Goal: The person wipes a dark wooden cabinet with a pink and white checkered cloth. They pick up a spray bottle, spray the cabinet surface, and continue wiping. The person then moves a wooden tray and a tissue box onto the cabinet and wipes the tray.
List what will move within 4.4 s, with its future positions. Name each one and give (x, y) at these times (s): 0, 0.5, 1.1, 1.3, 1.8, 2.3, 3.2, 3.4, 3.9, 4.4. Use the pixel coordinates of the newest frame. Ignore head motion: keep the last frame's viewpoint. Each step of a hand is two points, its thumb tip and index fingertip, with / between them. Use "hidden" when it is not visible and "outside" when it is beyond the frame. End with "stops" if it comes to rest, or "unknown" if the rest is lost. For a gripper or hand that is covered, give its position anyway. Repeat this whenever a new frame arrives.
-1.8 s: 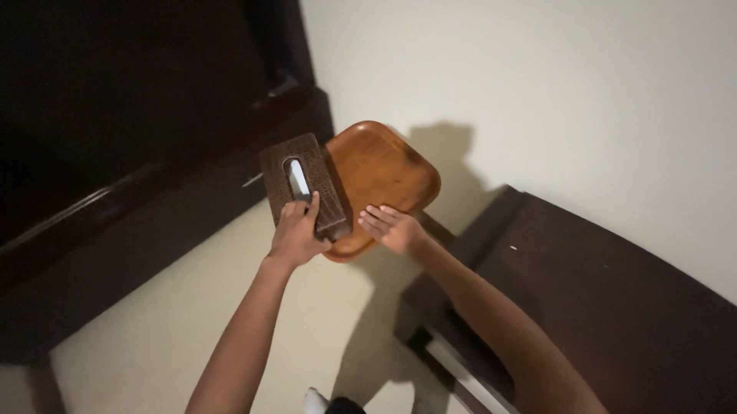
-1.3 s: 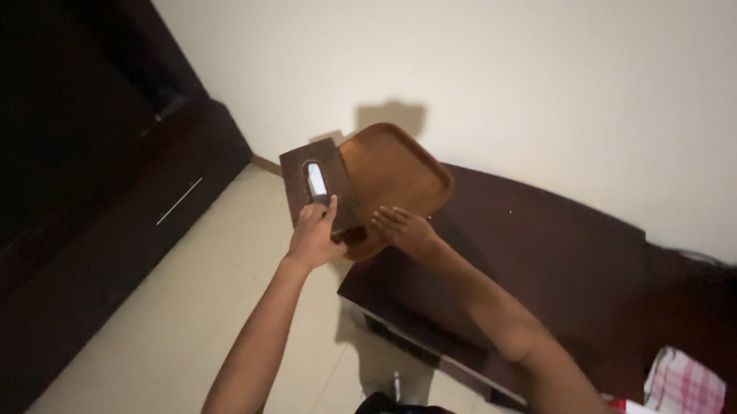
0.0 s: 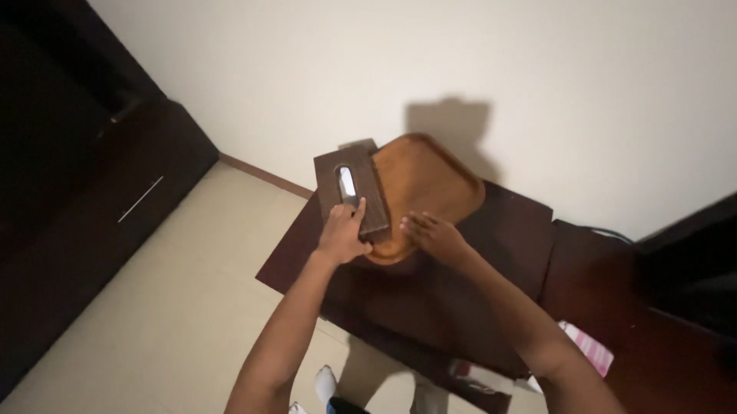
dark brown tissue box: (351, 192) (386, 219) (392, 229) (380, 227) (362, 215) (364, 203) (366, 186) stops
wooden tray: (415, 195) (446, 228) (454, 241) (454, 242) (454, 239) (443, 230) (437, 234) stops
left hand: (369, 249)/(359, 199) (411, 278)/(405, 227) (407, 287)/(410, 237) (391, 283)/(396, 235) (358, 262)/(369, 223) (364, 247)/(348, 224) (398, 254)/(386, 231) (410, 284)/(402, 260) (429, 297)/(421, 265) (459, 367)/(447, 333)
right hand: (418, 241)/(403, 226) (447, 267)/(434, 252) (447, 278)/(446, 265) (445, 305)/(445, 270) (428, 291)/(438, 261) (419, 280)/(422, 255) (421, 288)/(414, 264) (431, 292)/(422, 268) (439, 290)/(431, 266) (474, 333)/(462, 308)

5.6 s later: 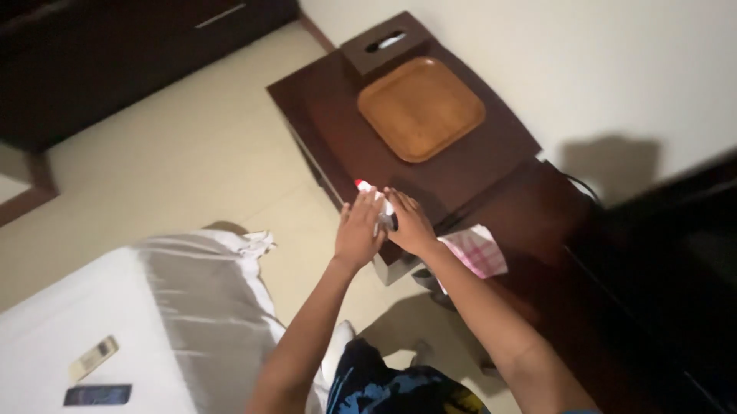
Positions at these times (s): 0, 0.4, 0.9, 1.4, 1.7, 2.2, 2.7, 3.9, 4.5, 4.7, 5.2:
clear spray bottle with red and white nozzle: (380, 208) (360, 213) (355, 198) (427, 198) (431, 208) (434, 209) (430, 215) (428, 214) (465, 197) (506, 201) (522, 221)
left hand: (380, 228)/(381, 194) (357, 232)/(355, 206) (329, 189)/(328, 164) (418, 192)/(413, 155) (428, 202)/(423, 164) (432, 199)/(427, 166) (426, 210)/(415, 176) (423, 211)/(416, 176) (470, 205)/(464, 162) (519, 212)/(518, 171) (537, 235)/(517, 198)
right hand: (385, 228)/(386, 190) (357, 219)/(356, 181) (334, 192)/(337, 157) (417, 192)/(422, 159) (425, 200)/(431, 168) (424, 195)/(432, 172) (421, 205)/(423, 180) (420, 203)/(424, 179) (461, 194)/(468, 161) (509, 196)/(519, 165) (521, 231)/(547, 211)

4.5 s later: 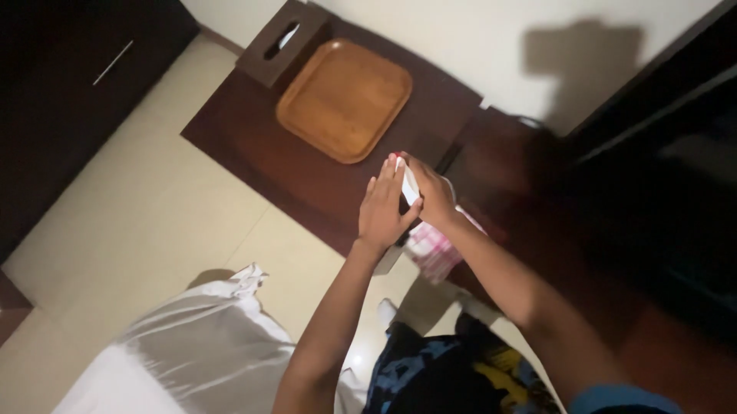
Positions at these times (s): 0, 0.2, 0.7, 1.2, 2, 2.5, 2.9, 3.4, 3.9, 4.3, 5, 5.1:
clear spray bottle with red and white nozzle: (417, 187) (460, 176) (486, 184) (484, 177) stops
pink and white checkered cloth: (436, 247) (436, 247) (436, 247) (445, 232) (374, 298) (269, 395) (204, 290) (146, 178) (184, 97) (253, 67) (282, 84) (277, 76)
left hand: (421, 201)/(400, 159) (473, 189)/(458, 149) (500, 202)/(468, 172) (443, 267)/(431, 237) (366, 312)/(360, 290) (269, 394)/(259, 378) (196, 301)/(187, 283) (136, 194)/(132, 172) (184, 113)/(188, 86) (259, 78)/(265, 66) (286, 102)/(305, 78) (277, 92)/(298, 63)
right hand: (410, 189)/(404, 155) (459, 174)/(458, 140) (485, 199)/(504, 169) (462, 262)/(443, 233) (390, 298)/(365, 279) (308, 388)/(250, 359) (226, 290)/(199, 278) (173, 178)/(148, 166) (222, 109)/(202, 86) (290, 100)/(286, 67) (303, 117)/(313, 94) (297, 113)/(312, 93)

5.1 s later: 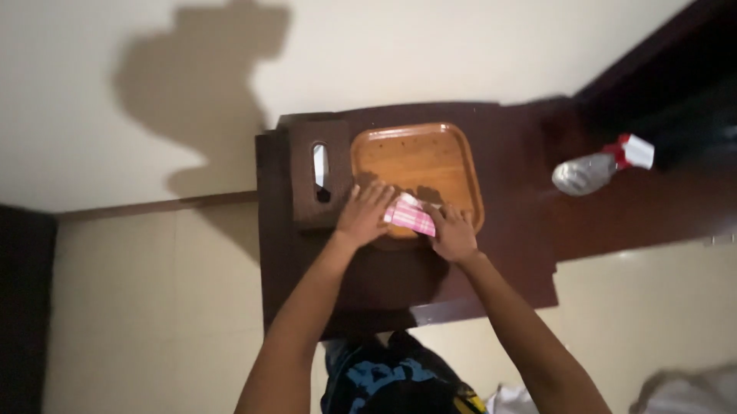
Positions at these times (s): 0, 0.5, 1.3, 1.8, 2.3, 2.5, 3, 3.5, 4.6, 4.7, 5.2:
pink and white checkered cloth: (411, 215) (409, 215) (423, 195) (441, 167) (436, 168) (435, 157) (441, 155) (432, 166) (410, 169) (420, 178) (429, 188)
left hand: (392, 228)/(390, 187) (372, 215)/(372, 190) (370, 203)/(372, 187) (371, 205)/(374, 190) (371, 203)/(375, 188) (372, 203)/(376, 187) (371, 203)/(374, 187) (370, 201)/(373, 188) stops
right hand: (427, 232)/(424, 204) (391, 232)/(404, 206) (417, 209)/(413, 190) (426, 180)/(432, 158) (423, 185)/(430, 160) (424, 173)/(429, 149) (428, 171)/(431, 146) (426, 184)/(423, 157) (396, 189)/(398, 163) (404, 198)/(409, 172) (418, 204)/(418, 179)

